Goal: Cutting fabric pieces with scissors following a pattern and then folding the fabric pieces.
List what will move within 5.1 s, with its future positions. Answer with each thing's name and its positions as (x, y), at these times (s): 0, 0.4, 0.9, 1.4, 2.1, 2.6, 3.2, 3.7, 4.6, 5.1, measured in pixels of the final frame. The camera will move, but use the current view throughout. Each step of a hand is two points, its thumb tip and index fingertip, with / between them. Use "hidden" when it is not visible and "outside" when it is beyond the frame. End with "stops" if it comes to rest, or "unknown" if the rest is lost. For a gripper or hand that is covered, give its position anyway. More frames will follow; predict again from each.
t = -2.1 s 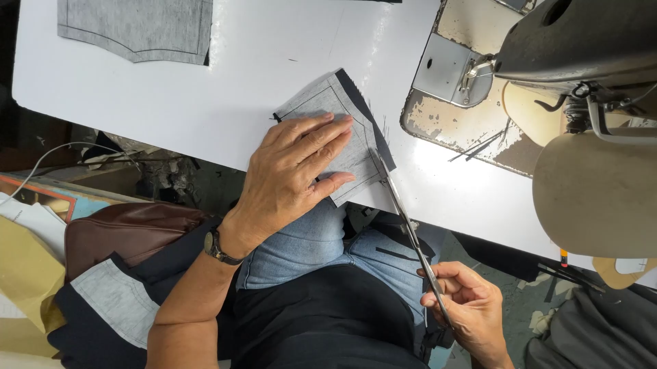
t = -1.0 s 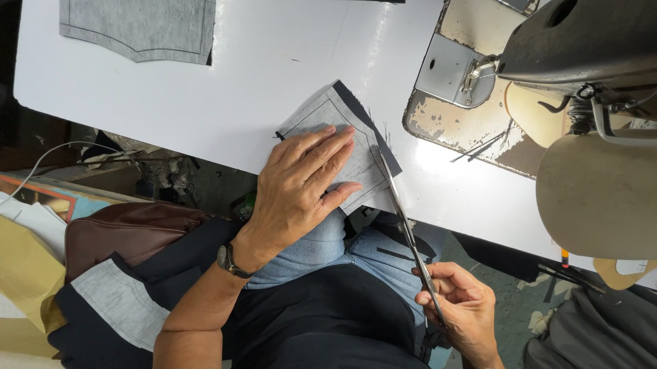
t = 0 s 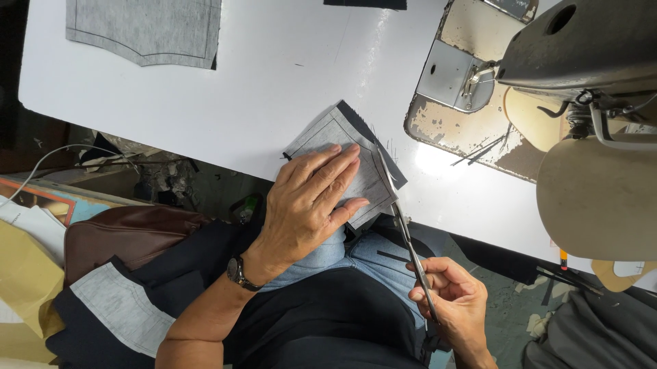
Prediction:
large metal scissors: (401, 221) (400, 223) (399, 222) (395, 236) (396, 226) (398, 226) (395, 226) stops
grey interfaced fabric piece: (344, 162) (344, 164) (343, 164) (331, 163) (329, 163) (329, 162) (328, 163) (332, 170) (338, 182) (338, 183)
left hand: (369, 193)/(358, 158) (370, 195)/(358, 159) (370, 195)/(358, 160) (334, 190)/(342, 147) (331, 185)/(338, 142) (331, 185)/(339, 140) (330, 186)/(338, 142) (336, 190)/(341, 146) (346, 196)/(345, 161) (345, 195)/(344, 162)
right hand: (409, 288)/(412, 267) (408, 289)/(410, 270) (405, 287)/(408, 270) (445, 292)/(415, 284) (412, 286)/(408, 266) (416, 286)/(411, 265) (413, 288)/(408, 267) (406, 285)/(404, 267) (397, 283)/(398, 265) (399, 282)/(397, 267)

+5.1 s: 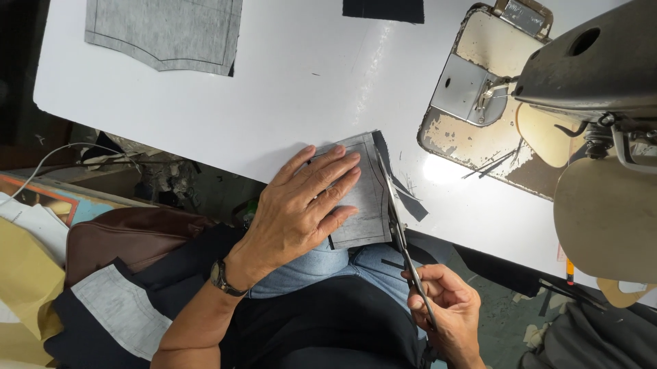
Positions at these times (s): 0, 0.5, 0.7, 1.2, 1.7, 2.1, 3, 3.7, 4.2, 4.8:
large metal scissors: (399, 235) (397, 232) (397, 231) (394, 223) (426, 224) (458, 235) (410, 246) (402, 239) stops
grey interfaced fabric piece: (351, 192) (351, 193) (351, 194) (350, 195) (336, 172) (333, 156) (350, 132) stops
left hand: (358, 204)/(359, 171) (358, 205)/(360, 173) (358, 206)/(361, 174) (358, 209)/(360, 176) (333, 166)/(345, 153) (427, 323)/(443, 282) (328, 157)/(359, 155) stops
right hand: (408, 293)/(406, 277) (402, 293)/(403, 272) (405, 290)/(403, 274) (400, 287)/(401, 268) (440, 297)/(429, 275) (464, 312)/(458, 287) (471, 281)/(427, 288) (426, 303)/(419, 284) stops

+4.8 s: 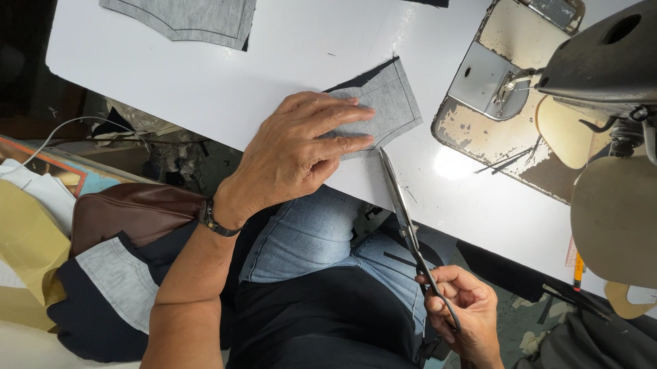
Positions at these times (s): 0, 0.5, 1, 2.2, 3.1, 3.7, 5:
grey interfaced fabric piece: (363, 112) (361, 119) (360, 134) (357, 145) (357, 150) (356, 154) (353, 165)
left hand: (338, 142)/(370, 141) (357, 152)/(374, 139) (363, 162)/(373, 141) (365, 174)/(370, 146) (367, 178)/(371, 146) (366, 167)/(375, 133) (371, 177)/(372, 143)
right hand: (430, 298)/(422, 279) (430, 300)/(418, 284) (441, 298)/(419, 280) (427, 303)/(415, 283) (408, 307)/(411, 286) (411, 308)/(407, 290) (404, 307)/(406, 289)

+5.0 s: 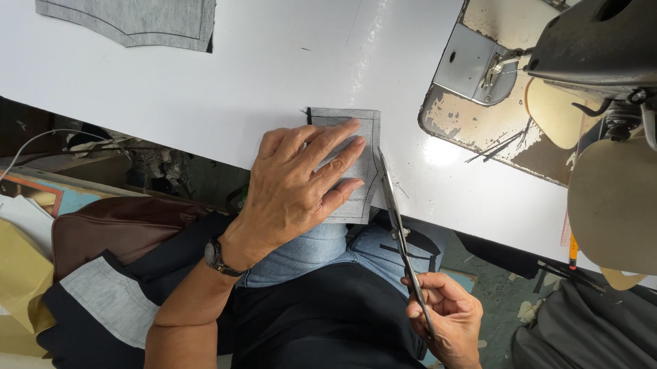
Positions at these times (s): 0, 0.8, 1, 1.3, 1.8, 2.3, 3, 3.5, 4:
large metal scissors: (397, 229) (403, 231) (402, 230) (400, 230) (405, 229) (403, 222) (411, 210) (466, 224) (517, 253)
grey interfaced fabric piece: (342, 165) (345, 175) (346, 175) (346, 179) (348, 179) (346, 181) (347, 184) (352, 179) (366, 180)
left hand: (362, 176)/(360, 142) (360, 177)/(357, 149) (361, 178)/(359, 148) (361, 179)/(356, 151) (364, 180)/(356, 148) (363, 183)/(355, 152) (364, 187)/(357, 154) (363, 180)/(359, 151) (374, 169)/(381, 143)
right hand: (405, 303)/(406, 283) (400, 301)/(403, 277) (397, 300)/(401, 277) (399, 294)/(401, 273) (391, 292)/(395, 270) (391, 286)/(394, 263) (386, 282)/(388, 261) (378, 276)/(388, 264) (394, 272)/(396, 260)

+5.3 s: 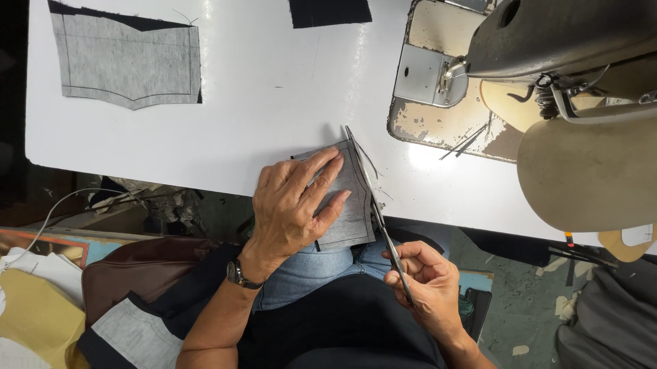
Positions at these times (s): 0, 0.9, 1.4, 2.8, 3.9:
large metal scissors: (378, 213) (431, 123) stops
grey interfaced fabric piece: (334, 196) (310, 145) (310, 145) (309, 143) (302, 145)
black smartphone: hidden hidden hidden (617, 346) outside
left hand: (347, 186)/(340, 159) (403, 230)/(428, 228) unknown
right hand: (385, 272)/(387, 257) (444, 187)/(444, 163) (511, 277)/(519, 272) (635, 359)/(614, 329) outside

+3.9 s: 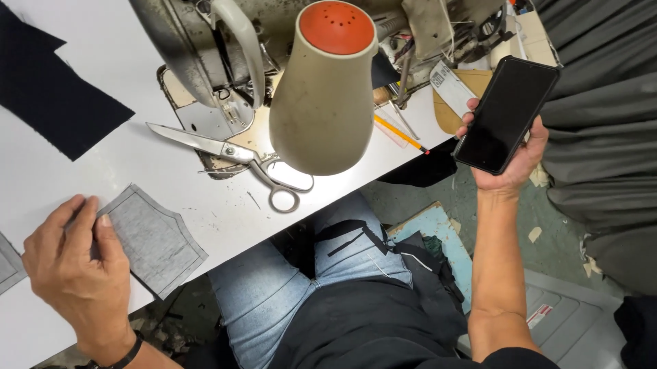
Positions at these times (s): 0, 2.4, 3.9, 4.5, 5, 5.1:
large metal scissors: (237, 154) (237, 154) (285, 193) (305, 236) (289, 228) (289, 228)
left hand: (96, 212)/(93, 200) (159, 248)/(147, 234) (189, 239)/(144, 231) (184, 237)/(142, 226) stops
right hand: (535, 118)/(490, 96) (438, 211)/(430, 213) (336, 225)/(333, 217) (357, 229)/(346, 251) (336, 258)/(330, 246) (334, 255)/(329, 243)

